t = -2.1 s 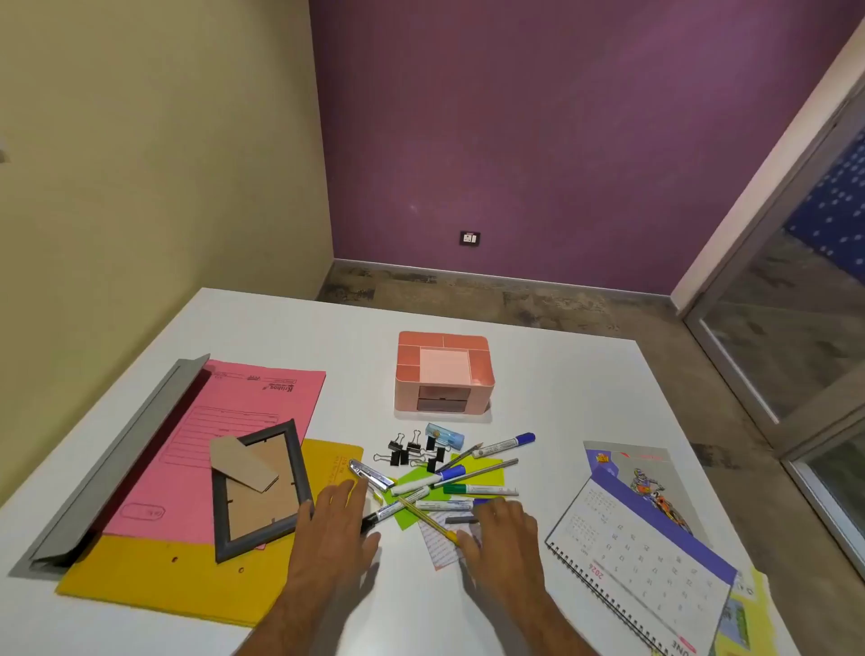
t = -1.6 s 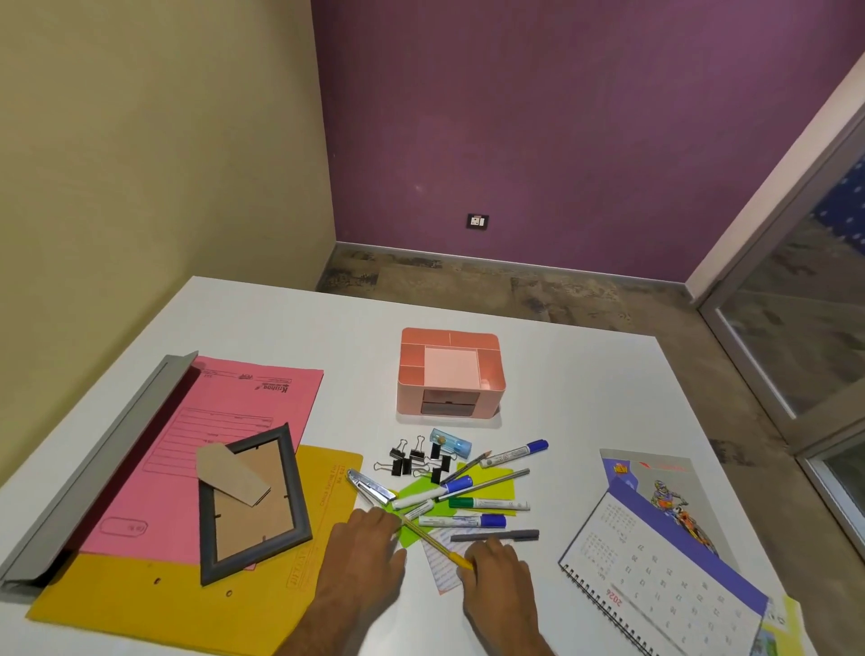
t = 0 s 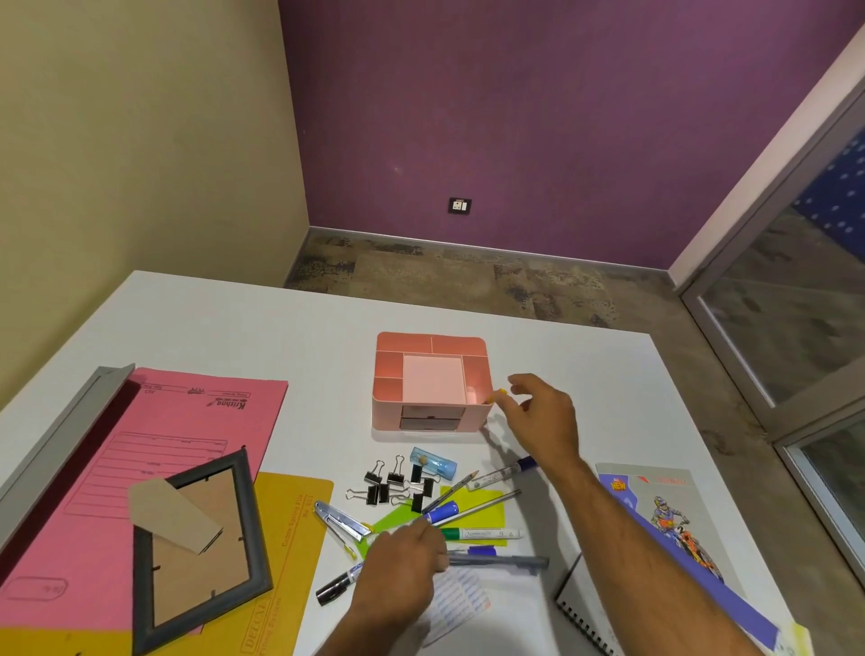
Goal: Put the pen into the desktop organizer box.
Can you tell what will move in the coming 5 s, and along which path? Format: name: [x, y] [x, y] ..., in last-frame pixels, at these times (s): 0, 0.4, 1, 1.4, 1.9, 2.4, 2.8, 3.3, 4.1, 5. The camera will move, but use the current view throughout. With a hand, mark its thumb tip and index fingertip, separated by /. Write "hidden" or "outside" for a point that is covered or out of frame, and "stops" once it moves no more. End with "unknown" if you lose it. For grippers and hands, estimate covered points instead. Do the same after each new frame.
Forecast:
dark gray pen: [497, 560] [486, 451] [511, 362] [486, 394] [481, 390] stops
gray pencil with dark end: [476, 509] [476, 509] [476, 509] [476, 509] [500, 487] [489, 437] [514, 351] [494, 390] [479, 399] [479, 399]
gray sharpened pencil: [450, 492] [450, 492] [450, 492] [450, 492] [450, 492] [450, 492] [450, 492] [461, 481] [488, 458] [484, 353]
left hand: [442, 540]/[443, 541] [437, 479]/[443, 491] [467, 508]/[459, 494] [458, 508]/[458, 496] [465, 495]/[467, 490] [474, 454]/[473, 454] [452, 483]/[439, 478] [446, 488]/[437, 484] [471, 463]/[470, 467] [334, 455]/[326, 450]
right hand: [502, 390]/[511, 383] [524, 396]/[516, 399] [521, 353]/[524, 344] [492, 389]/[490, 381] [542, 400]/[549, 390] [504, 405]/[506, 395] [543, 346]/[550, 338] [489, 388]/[489, 382] [521, 436]/[523, 433] [492, 348]/[493, 341]

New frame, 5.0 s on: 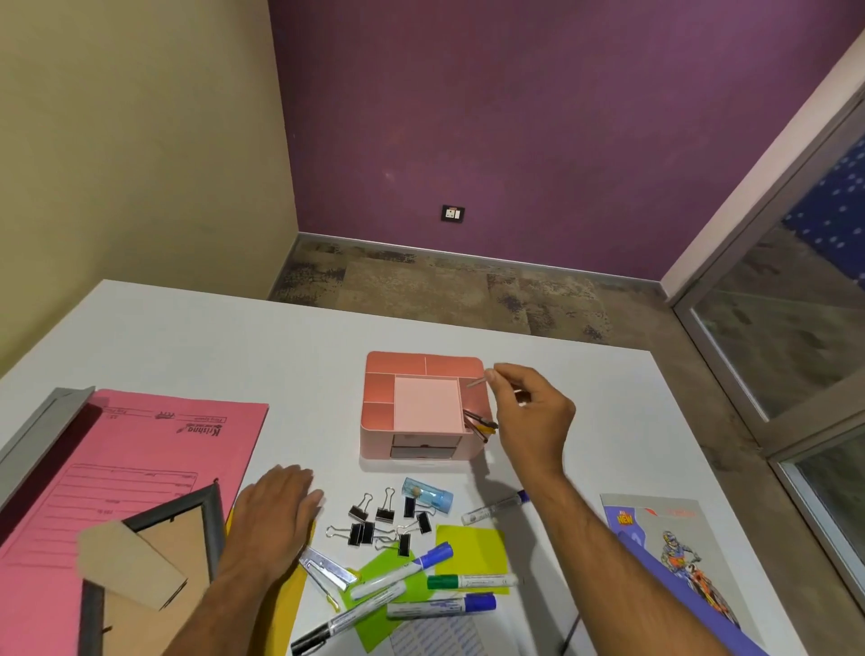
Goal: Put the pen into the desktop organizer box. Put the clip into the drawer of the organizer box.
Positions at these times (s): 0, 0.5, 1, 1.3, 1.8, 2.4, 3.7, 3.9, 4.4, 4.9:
gray sharpened pencil: [484, 380] [481, 411] stops
clear plastic organizer drawer: [426, 441] [426, 441] [426, 441] [426, 441] [423, 443] [424, 453] [416, 462] stops
black binder clip: [358, 513] [358, 513] [358, 513] [358, 513] [358, 513] [358, 513] [355, 513] [356, 517] [370, 516] [428, 454]
left hand: [316, 491]/[308, 483] [313, 481]/[309, 466] [314, 483]/[307, 470] [314, 484]/[308, 469] [313, 483]/[307, 467] [314, 483]/[308, 469] [366, 499]/[357, 500] [369, 508]/[352, 511] [377, 521]/[368, 519] [394, 515]/[391, 497]
right hand: [493, 376]/[494, 367] [490, 396]/[489, 391] [486, 414]/[490, 405] [437, 457]/[432, 466] [421, 428]/[408, 441] [418, 459]/[413, 466] [442, 534]/[441, 531] [434, 536]/[436, 534] [413, 534]/[419, 524] [441, 465]/[434, 460]

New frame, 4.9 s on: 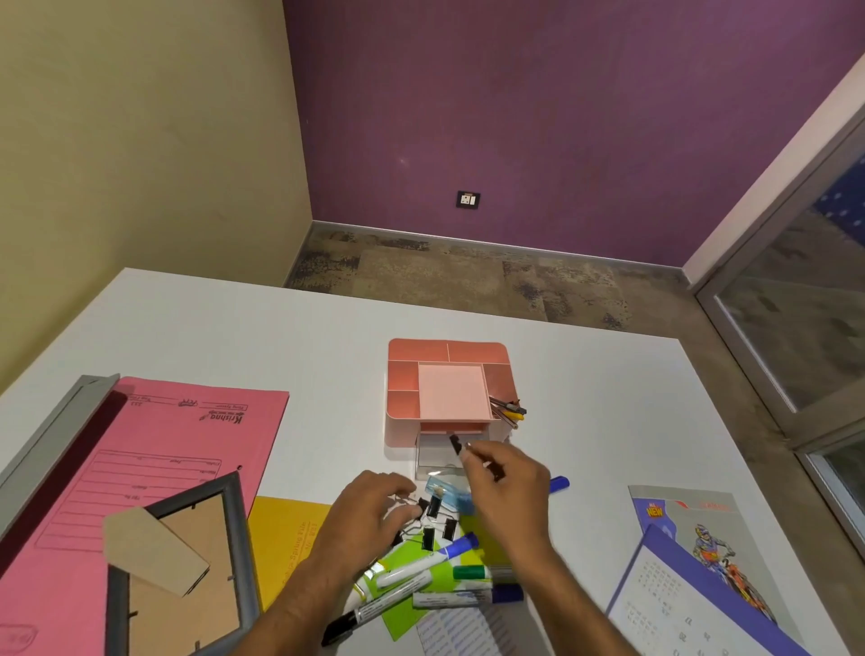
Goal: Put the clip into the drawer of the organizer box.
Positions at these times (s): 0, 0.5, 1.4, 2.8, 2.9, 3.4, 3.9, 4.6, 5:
black binder clip: [420, 506] [420, 508] [461, 445] hidden hidden hidden [444, 435] stops
black binder clip: [434, 507] [434, 507] [433, 507] [441, 474] [446, 459] [460, 435] hidden hidden hidden
black binder clip: hidden hidden hidden hidden hidden [389, 525] [392, 503] [462, 446] [458, 447]
left hand: [420, 505]/[416, 486] [423, 522]/[420, 500] [431, 515]/[436, 495] [430, 483]/[434, 468] [412, 484]/[418, 475] [406, 533]/[400, 508] [406, 511]/[393, 504] [352, 530]/[377, 501] [374, 533]/[383, 510]
right hand: [469, 455]/[462, 450] [468, 443]/[460, 432] [477, 460]/[473, 456] [468, 478]/[458, 468] [474, 468]/[465, 458] [468, 468]/[456, 455] [458, 486]/[445, 469] [477, 470]/[471, 464] [475, 488]/[461, 463]

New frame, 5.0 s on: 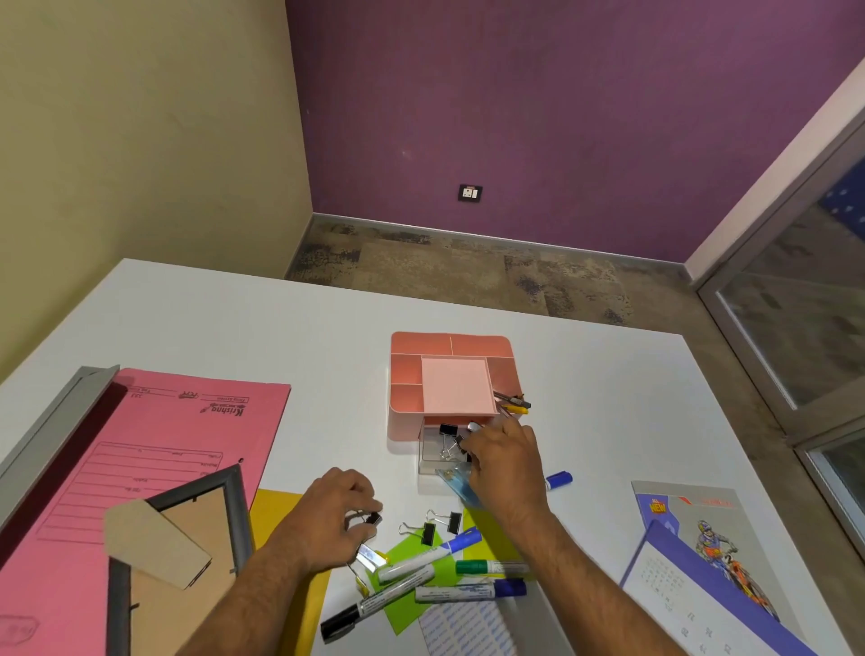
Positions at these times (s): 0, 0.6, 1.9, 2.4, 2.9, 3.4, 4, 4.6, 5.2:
black binder clip: [373, 518] [419, 501] [472, 447] hidden hidden hidden [478, 446] stops
black binder clip: [428, 533] [428, 533] [430, 521] [460, 485] [476, 452] stops
black binder clip: [454, 522] [454, 522] [454, 522] [454, 522] [454, 522] [451, 521] [459, 494] [458, 444] [465, 446]
left hand: [376, 527]/[385, 503] [416, 512]/[418, 499] [436, 528]/[431, 519] [442, 498]/[444, 473] [450, 518]/[457, 495] [450, 516]/[446, 505] [442, 497]/[437, 489] [322, 479]/[323, 462] [325, 479]/[321, 465]
right hand: [478, 482]/[464, 458] [432, 515]/[424, 491] [465, 475]/[454, 467] [463, 498]/[458, 482] [484, 452]/[475, 447] [489, 460]/[475, 446] [461, 504]/[455, 484] [469, 438]/[459, 428] [477, 480]/[461, 463]

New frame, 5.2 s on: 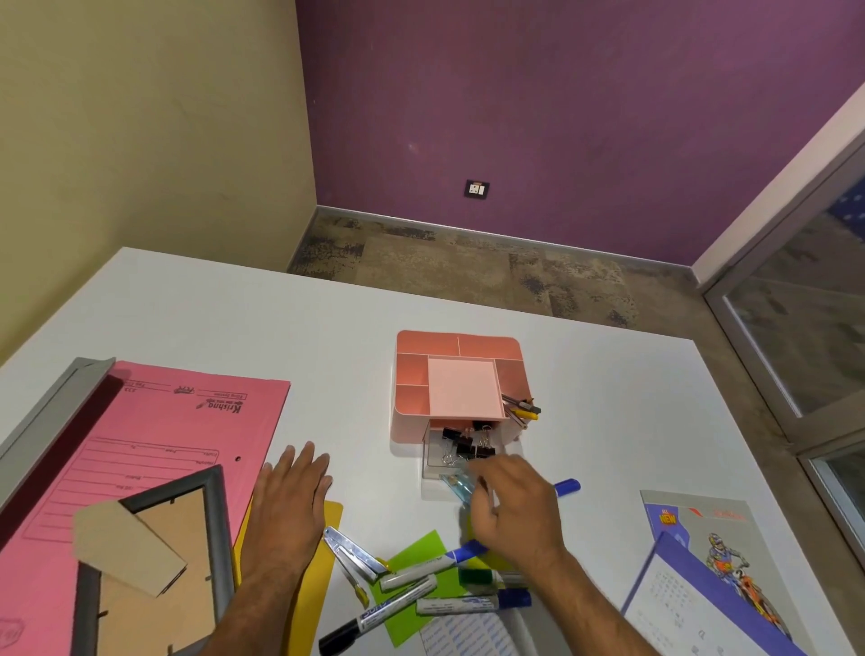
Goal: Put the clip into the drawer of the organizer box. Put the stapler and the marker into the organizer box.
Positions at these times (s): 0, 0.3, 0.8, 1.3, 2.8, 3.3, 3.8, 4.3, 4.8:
clear plastic organizer drawer: [461, 449] [463, 450] [452, 428] stops
light blue glue stick: [461, 488] [461, 488] [461, 488] [455, 479] [418, 403] [415, 409] stops
silver and yellow stapler: [353, 557] [353, 557] [353, 557] [353, 557] [354, 556] [371, 463] [420, 375] stops
left hand: [325, 482]/[322, 466] [325, 481]/[321, 465] [326, 474]/[322, 464] [327, 481]/[322, 465] [359, 561]/[362, 535] [369, 474]/[370, 451] [407, 499]/[394, 479] [431, 560]/[416, 548] [423, 584]/[401, 570]
right hand: [484, 488]/[468, 470] [469, 519]/[454, 494] [469, 462]/[458, 433] [464, 486]/[473, 464] [419, 406]/[415, 396] [395, 467]/[398, 419] [428, 385]/[443, 348] [416, 379]/[419, 372] [426, 379]/[425, 378]

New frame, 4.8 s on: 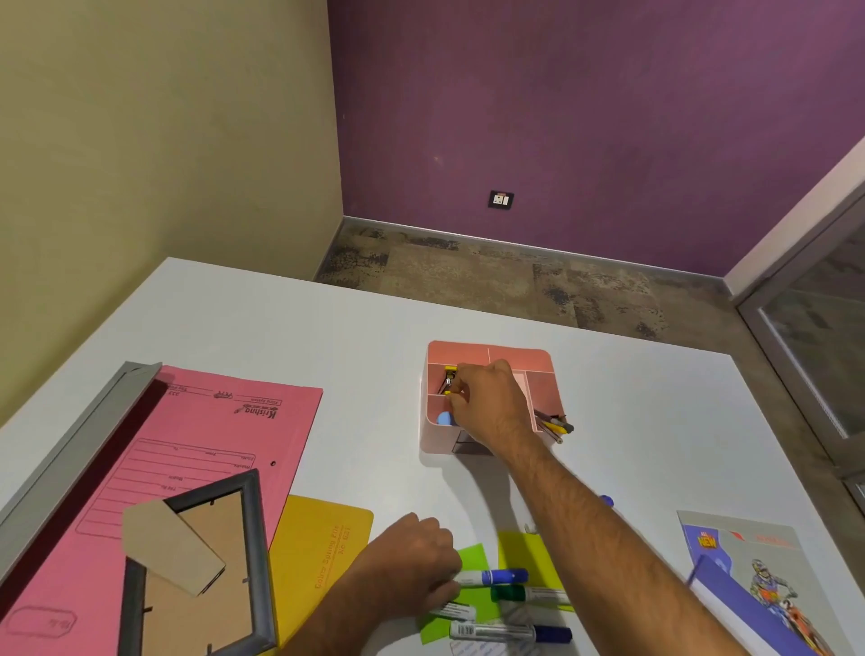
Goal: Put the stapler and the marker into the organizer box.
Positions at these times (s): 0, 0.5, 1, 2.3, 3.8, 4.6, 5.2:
blue-capped white marker: [477, 578] [475, 480] [505, 365] [494, 359] stops
black-capped marker: [449, 610] [449, 610] [449, 610] [446, 460] [432, 355] stops
green-capped white marker: [532, 594] [532, 594] [532, 594] [532, 594] [522, 547] [485, 439] [504, 335]
left hand: [452, 597]/[431, 582] [461, 498]/[460, 493] [453, 572]/[429, 534] [454, 466]/[442, 453] [492, 532]/[497, 528] [457, 433]/[434, 409] [487, 626]/[493, 608]
right hand: [457, 390]/[455, 389] [490, 416]/[498, 408] [525, 348]/[539, 334] [457, 468]/[441, 419] [507, 363]/[505, 345] [473, 425]/[471, 382] [511, 333]/[521, 319]

